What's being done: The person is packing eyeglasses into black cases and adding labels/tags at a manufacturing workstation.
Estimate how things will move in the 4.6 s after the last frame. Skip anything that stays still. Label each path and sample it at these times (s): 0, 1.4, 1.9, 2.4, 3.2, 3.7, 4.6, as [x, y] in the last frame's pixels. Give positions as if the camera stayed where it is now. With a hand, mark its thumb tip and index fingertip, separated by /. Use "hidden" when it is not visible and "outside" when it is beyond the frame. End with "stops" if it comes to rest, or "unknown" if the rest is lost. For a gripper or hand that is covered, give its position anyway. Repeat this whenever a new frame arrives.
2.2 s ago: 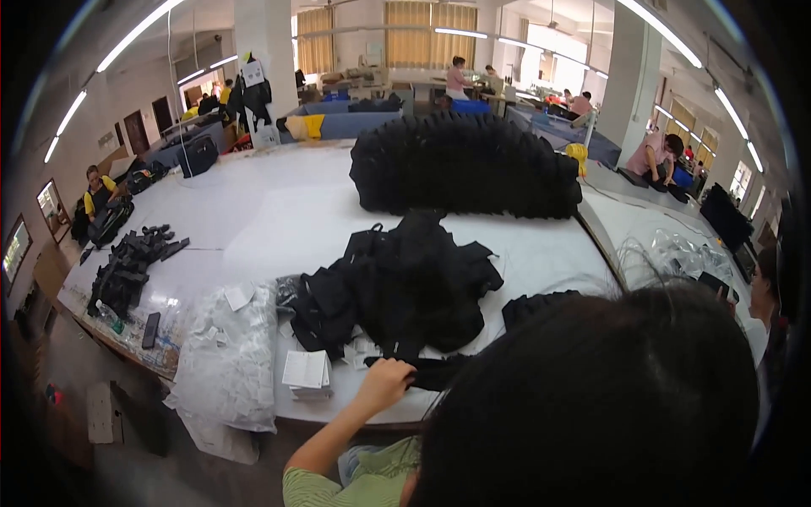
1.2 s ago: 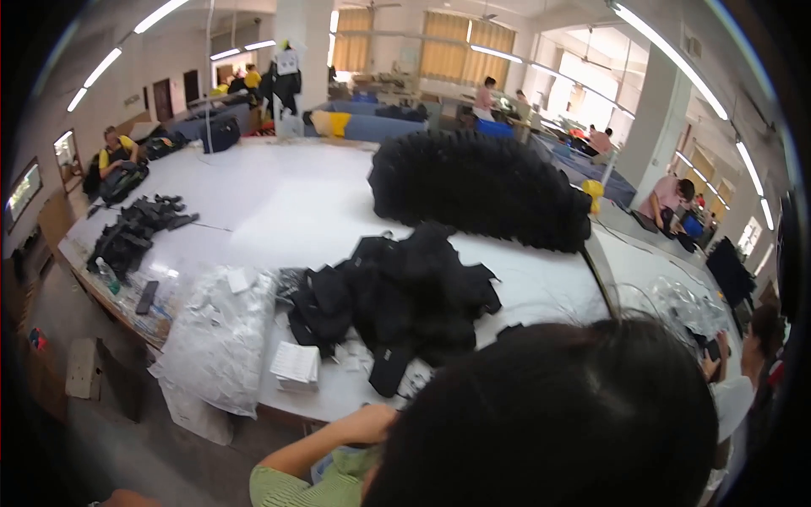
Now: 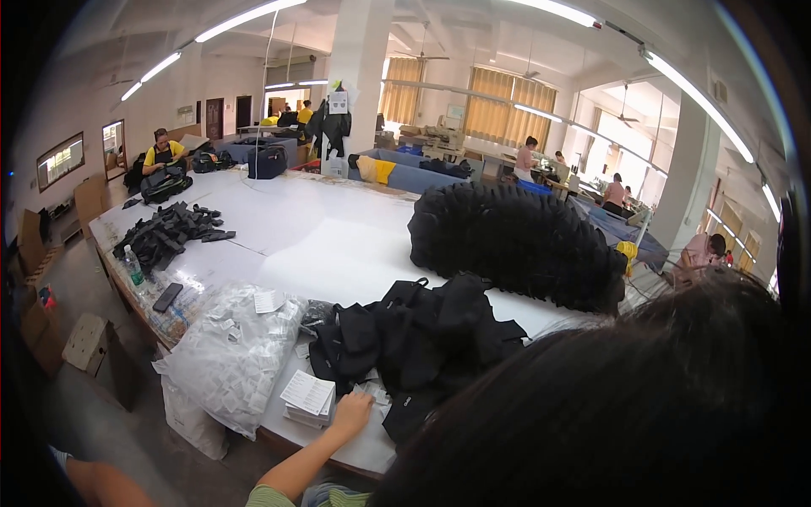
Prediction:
black zippered glasses case: hidden [426, 474] [418, 481] [417, 469] [463, 424] stops
left hand: [371, 406]/[373, 401] [435, 462]/[436, 459] [428, 461]/[435, 457] [422, 440]/[433, 446] [337, 355]/[353, 316] [114, 347]/[128, 337] unknown
right hand: [372, 293]/[338, 242] [464, 431]/[464, 426] [461, 445]/[468, 440] [451, 457]/[457, 451] [551, 424]/[555, 405] [716, 439]/[714, 365] [709, 427]/[701, 389]

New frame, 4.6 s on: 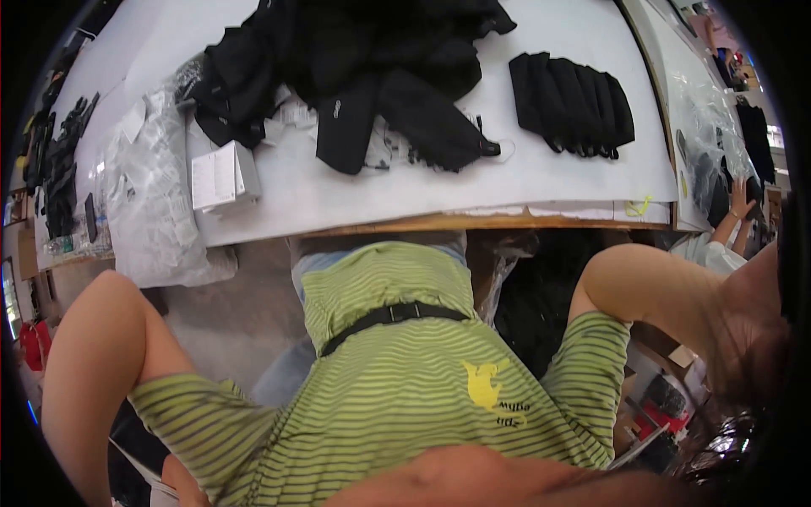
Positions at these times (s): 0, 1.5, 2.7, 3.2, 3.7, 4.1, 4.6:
black zippered glasses case: [431, 123] [431, 123] [397, 187] [662, 127] [624, 110] stops
black tag string: hidden hidden hidden [495, 155] [495, 155] [477, 161] [502, 153]
right hand: [768, 302]/[781, 235] [638, 150]/[638, 105] [430, 208]/[438, 168] [651, 143]/[659, 146] [629, 145]/[644, 131] [481, 165]/[486, 159] [508, 155]/[510, 156]

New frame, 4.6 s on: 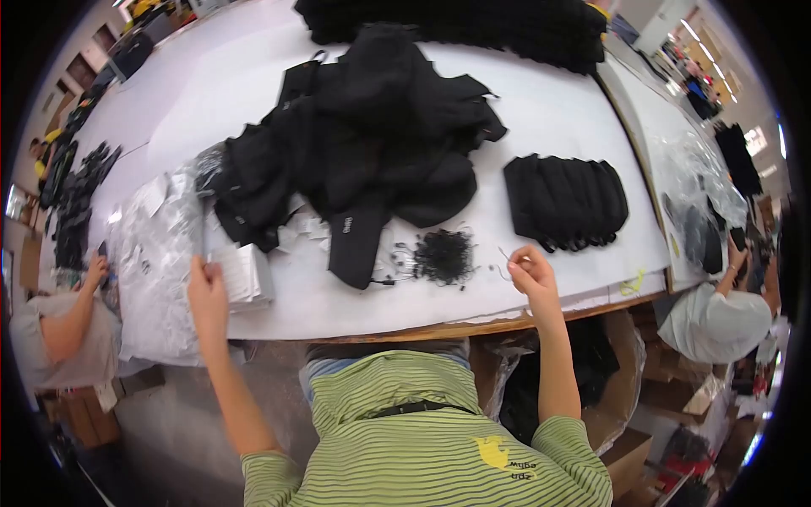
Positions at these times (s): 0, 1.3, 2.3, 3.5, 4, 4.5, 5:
black zippered glasses case: [356, 245] [356, 245] [360, 253] [332, 300] stops
black and white hang tag: [223, 271] [390, 342] [430, 307] [370, 352] [386, 335] stops
black tag string: [504, 262] [406, 316] [458, 297] [369, 338] [389, 334] [396, 340] [396, 345]
left hand: [223, 264]/[210, 262] [389, 317]/[394, 315] [314, 276]/[320, 260] [366, 352]/[358, 345] [369, 345]/[367, 340] [390, 353]/[385, 349] [387, 354]/[382, 347]
right hand: [509, 265]/[511, 265] [406, 321]/[410, 312] [446, 315]/[446, 317] [379, 348]/[377, 341] [410, 332]/[414, 325] [401, 335]/[407, 338] [398, 340]/[402, 337]

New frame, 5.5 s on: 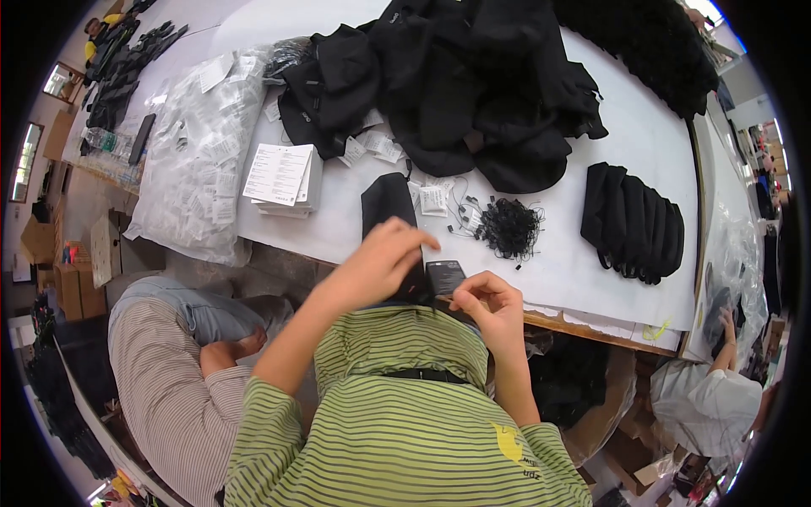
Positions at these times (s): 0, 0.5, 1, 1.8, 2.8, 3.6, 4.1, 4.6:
black zippered glasses case: [392, 228] [399, 247] [393, 249] [408, 307] [412, 361] [448, 323] [449, 332] [441, 321]
black and white hang tag: [445, 278] [484, 280] [475, 288] [529, 309] [536, 271] hidden hidden hidden
black tag string: [445, 299] [487, 290] [484, 297] [493, 289] [514, 319] hidden hidden hidden
left hand: [412, 259]/[433, 245] [375, 247]/[379, 242] [372, 248]/[378, 238] [389, 329]/[380, 310] [399, 370]/[396, 349] [436, 330]/[438, 314] [438, 341]/[439, 330] [445, 278]/[441, 263]
right hand: [453, 297]/[458, 295] [508, 281]/[512, 283] [505, 285]/[509, 288] [505, 327]/[517, 287] [537, 268]/[525, 280] [461, 340]/[468, 322] [471, 323]/[473, 314] [463, 347]/[473, 332]

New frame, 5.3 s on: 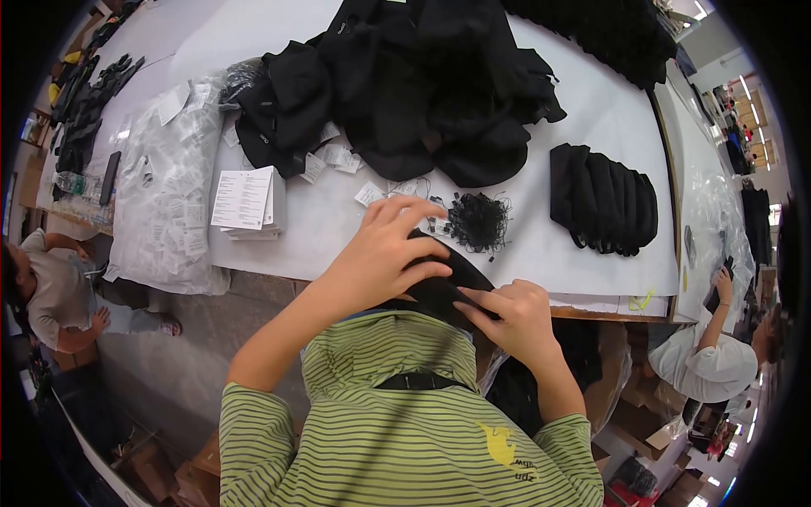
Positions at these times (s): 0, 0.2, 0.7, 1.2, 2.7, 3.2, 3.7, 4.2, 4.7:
black zippered glasses case: [441, 280] [433, 239] [451, 269] [451, 281] [415, 248] [405, 247] [388, 244] [424, 273] [376, 237]
left hand: [435, 265]/[436, 244] [416, 236]/[390, 179] [449, 265]/[446, 248] [452, 258]/[454, 254] [421, 228]/[425, 224] [410, 218]/[420, 218] [386, 206]/[405, 212] [438, 255]/[441, 239] [382, 206]/[397, 209]
right hand: [462, 304]/[468, 294] [460, 285]/[468, 269] [500, 253]/[483, 249] [488, 251]/[500, 248] [432, 299]/[437, 290] [431, 295]/[435, 287] [422, 324]/[421, 315] [474, 239]/[481, 228] [416, 326]/[415, 315]

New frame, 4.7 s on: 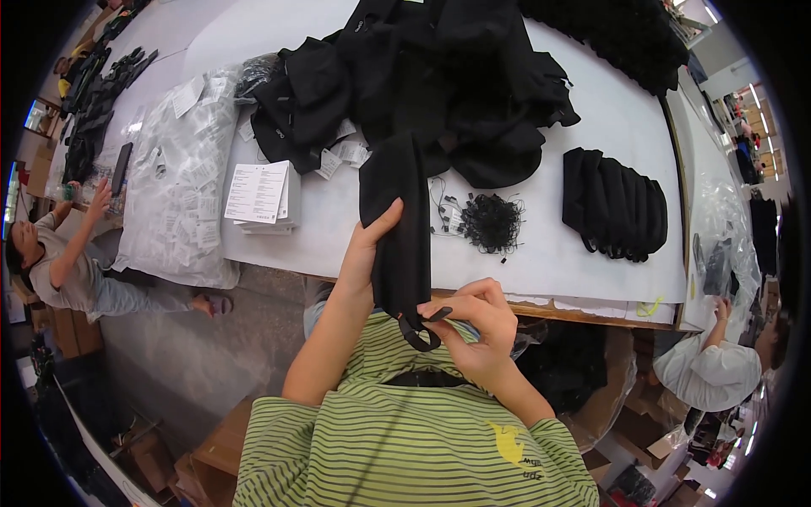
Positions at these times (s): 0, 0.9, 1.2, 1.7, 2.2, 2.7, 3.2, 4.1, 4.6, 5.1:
black zippered glasses case: [397, 232] [478, 278] [551, 243] [657, 223] [669, 218] stops
black and white hang tag: hidden [260, 192] [260, 192] [260, 192] [260, 192] [259, 189] [362, 243] [377, 238] [413, 251] [425, 277]
black tag string: hidden hidden hidden hidden hidden [514, 196] [548, 182] [535, 199] [444, 227] [441, 237]
tangle of black tag strings: [490, 222] [490, 222] [490, 222] [490, 222] [490, 222] [490, 222] [495, 218] [495, 216] [501, 208] [501, 208]
left hand: [399, 203]/[413, 207] [423, 275]/[439, 252] [423, 270]/[438, 232] [383, 260]/[388, 250] [282, 193]/[265, 171] [277, 185]/[274, 172] [361, 254]/[369, 233] [386, 234]/[390, 218] [430, 248]/[430, 225] [426, 241]/[434, 235]
right hand: [430, 324]/[430, 313] [499, 298]/[497, 267] [573, 270]/[576, 247] [655, 247]/[665, 234] [554, 229]/[560, 225] [515, 191]/[522, 191] [579, 150]/[581, 152] [556, 162]/[566, 141] [443, 237]/[456, 215] [445, 242]/[445, 241]

